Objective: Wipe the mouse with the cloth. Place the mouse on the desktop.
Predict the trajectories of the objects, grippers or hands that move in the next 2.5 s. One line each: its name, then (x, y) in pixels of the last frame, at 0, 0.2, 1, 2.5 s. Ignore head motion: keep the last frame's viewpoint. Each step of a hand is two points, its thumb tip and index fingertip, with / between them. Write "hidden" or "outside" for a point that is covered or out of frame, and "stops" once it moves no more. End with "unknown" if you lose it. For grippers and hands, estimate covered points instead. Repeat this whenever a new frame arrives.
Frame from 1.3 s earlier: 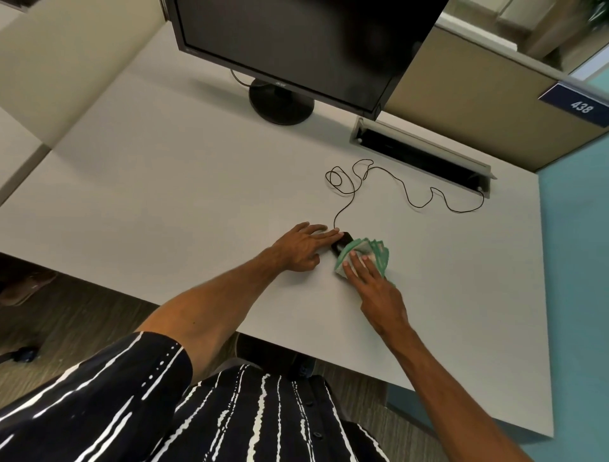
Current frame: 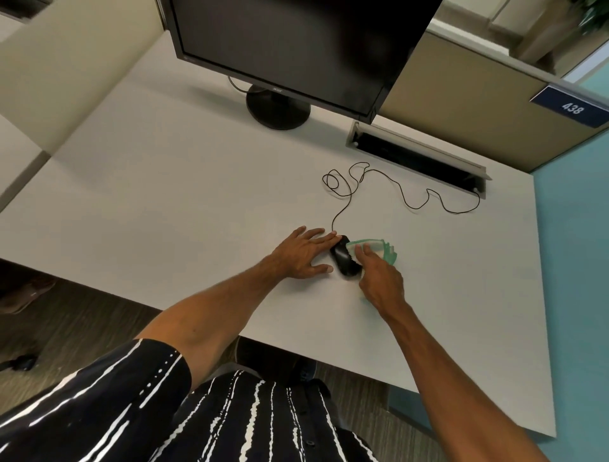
green and white striped cloth: (374, 252) (368, 264) (386, 265) (434, 243)
left hand: (331, 266)/(337, 233) (337, 270)/(339, 235) (343, 278)/(342, 235) (409, 261)/(414, 231)
right hand: (369, 275)/(360, 245) (367, 290)/(355, 259) (387, 284)/(390, 256) (439, 254)/(447, 240)

